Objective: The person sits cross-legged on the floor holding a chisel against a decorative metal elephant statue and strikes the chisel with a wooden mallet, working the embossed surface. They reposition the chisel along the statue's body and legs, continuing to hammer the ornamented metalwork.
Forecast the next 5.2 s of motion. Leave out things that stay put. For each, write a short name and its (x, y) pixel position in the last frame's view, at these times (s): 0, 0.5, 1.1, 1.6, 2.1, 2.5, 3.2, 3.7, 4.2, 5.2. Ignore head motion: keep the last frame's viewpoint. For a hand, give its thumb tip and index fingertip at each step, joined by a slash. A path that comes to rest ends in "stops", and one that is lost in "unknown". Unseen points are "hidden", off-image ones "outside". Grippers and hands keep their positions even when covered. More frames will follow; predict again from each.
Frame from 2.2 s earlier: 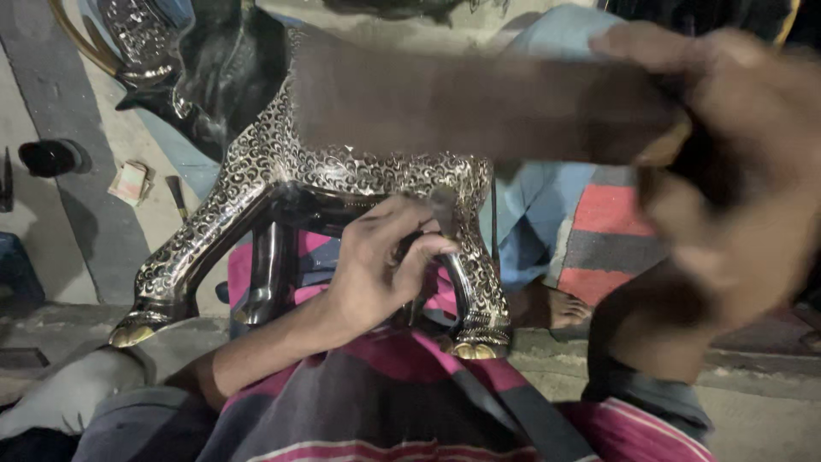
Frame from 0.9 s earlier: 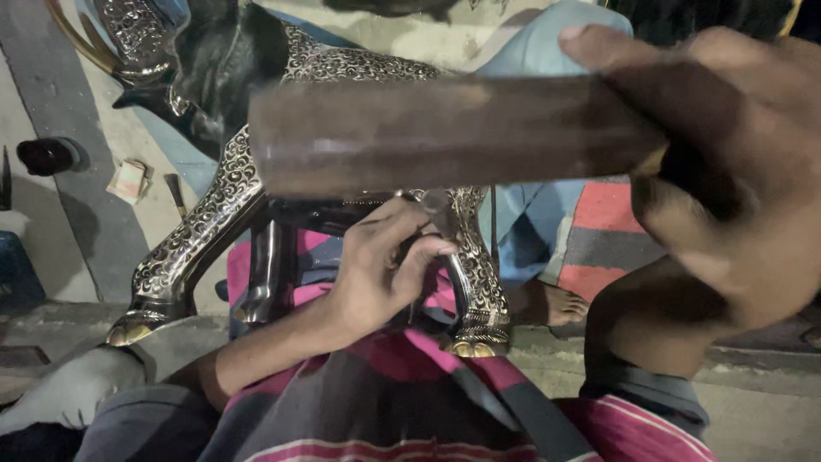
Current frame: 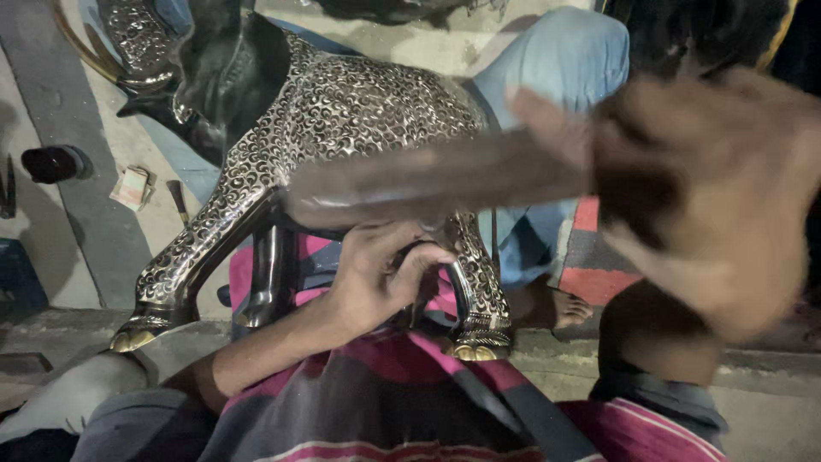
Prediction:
dark wooden mallet: (462, 175) (467, 136) (471, 183) (495, 141) (487, 170) (485, 136) (459, 160) (441, 87) (464, 158) (462, 176)
small metal chisel: (439, 232) (440, 216) (448, 236) (447, 215) (449, 223) (446, 208) (438, 223) (440, 218) (438, 226) (445, 236)
left hand: (439, 249)/(442, 246) (444, 246)/(444, 230) (440, 249)/(444, 242) (448, 246)/(443, 218) (447, 245)/(449, 223) (451, 244)/(442, 213) (446, 249)/(445, 243) (451, 247)/(443, 225) (449, 255)/(442, 249) (452, 260)/(448, 256)
right hand: (598, 216)/(562, 134) (591, 178)/(550, 43) (618, 204)/(578, 103) (659, 198)/(623, 98) (605, 219)/(549, 101) (644, 172)/(588, 97) (620, 183)/(579, 125) (599, 167)/(543, 62) (639, 203)/(571, 116) (604, 195)/(548, 115)

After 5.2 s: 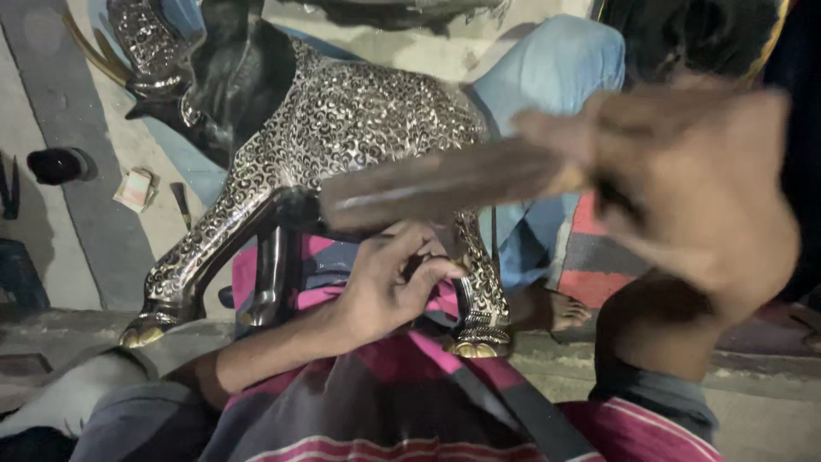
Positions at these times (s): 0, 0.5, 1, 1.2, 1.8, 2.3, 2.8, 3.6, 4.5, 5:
dark wooden mallet: (462, 180) (458, 182) (492, 193) (500, 160) (495, 193) (489, 171) (487, 193) (502, 156) (476, 172) (470, 148)
small metal chisel: (445, 239) (444, 234) (450, 249) (444, 235) (450, 250) (442, 244) (448, 250) (437, 241) (423, 239) (421, 250)
left hand: (452, 262)/(448, 259) (449, 259)/(443, 253) (448, 268)/(444, 265) (451, 264)/(443, 260) (444, 268)/(445, 263) (445, 261)/(441, 244) (446, 266)/(445, 259) (447, 273)/(440, 258) (432, 267)/(425, 255) (429, 279)/(431, 270)
right hand: (602, 198)/(546, 119) (612, 198)/(531, 80) (648, 246)/(593, 131) (689, 219)/(619, 108) (647, 233)/(593, 135) (654, 211)/(583, 95) (695, 222)/(632, 165) (640, 220)/(611, 107) (561, 190)/(527, 101) (610, 181)/(547, 95)

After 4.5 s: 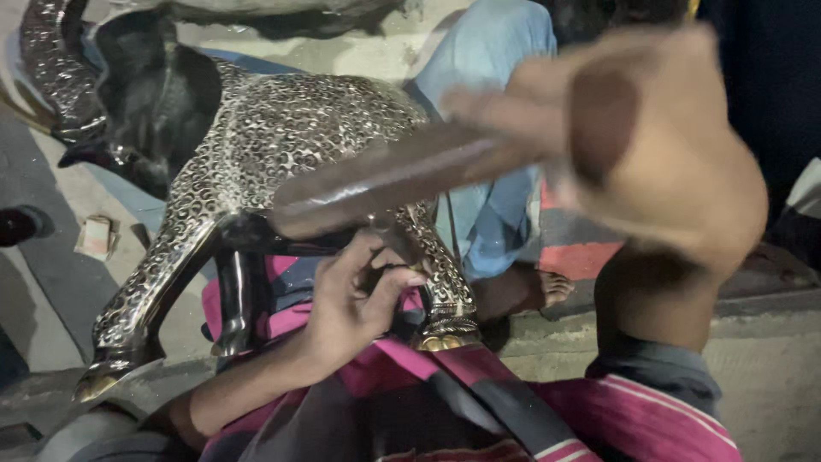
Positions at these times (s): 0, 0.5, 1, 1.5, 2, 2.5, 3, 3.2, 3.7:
dark wooden mallet: (430, 166) (419, 143) (405, 83) (442, 104) (509, 134) (489, 199) (481, 207) (458, 183) (377, 169)
small metal chisel: (398, 241) (398, 252) (406, 244) (409, 255) (423, 250) (411, 269) (401, 276) (398, 273) (376, 278)
left hand: (412, 267)/(403, 257) (411, 280)/(411, 270) (420, 273)/(417, 262) (417, 277)/(417, 274) (437, 280)/(427, 259) (421, 293)/(419, 280) (414, 301)/(416, 289) (411, 300)/(409, 287) (389, 305)/(389, 293)
right hand: (516, 170)/(465, 87) (561, 154)/(482, 79) (580, 159)/(525, 81) (580, 185)/(520, 97) (614, 192)/(577, 70) (631, 242)/(535, 139) (646, 232)/(570, 159) (648, 237)/(573, 154) (532, 233)/(492, 176)

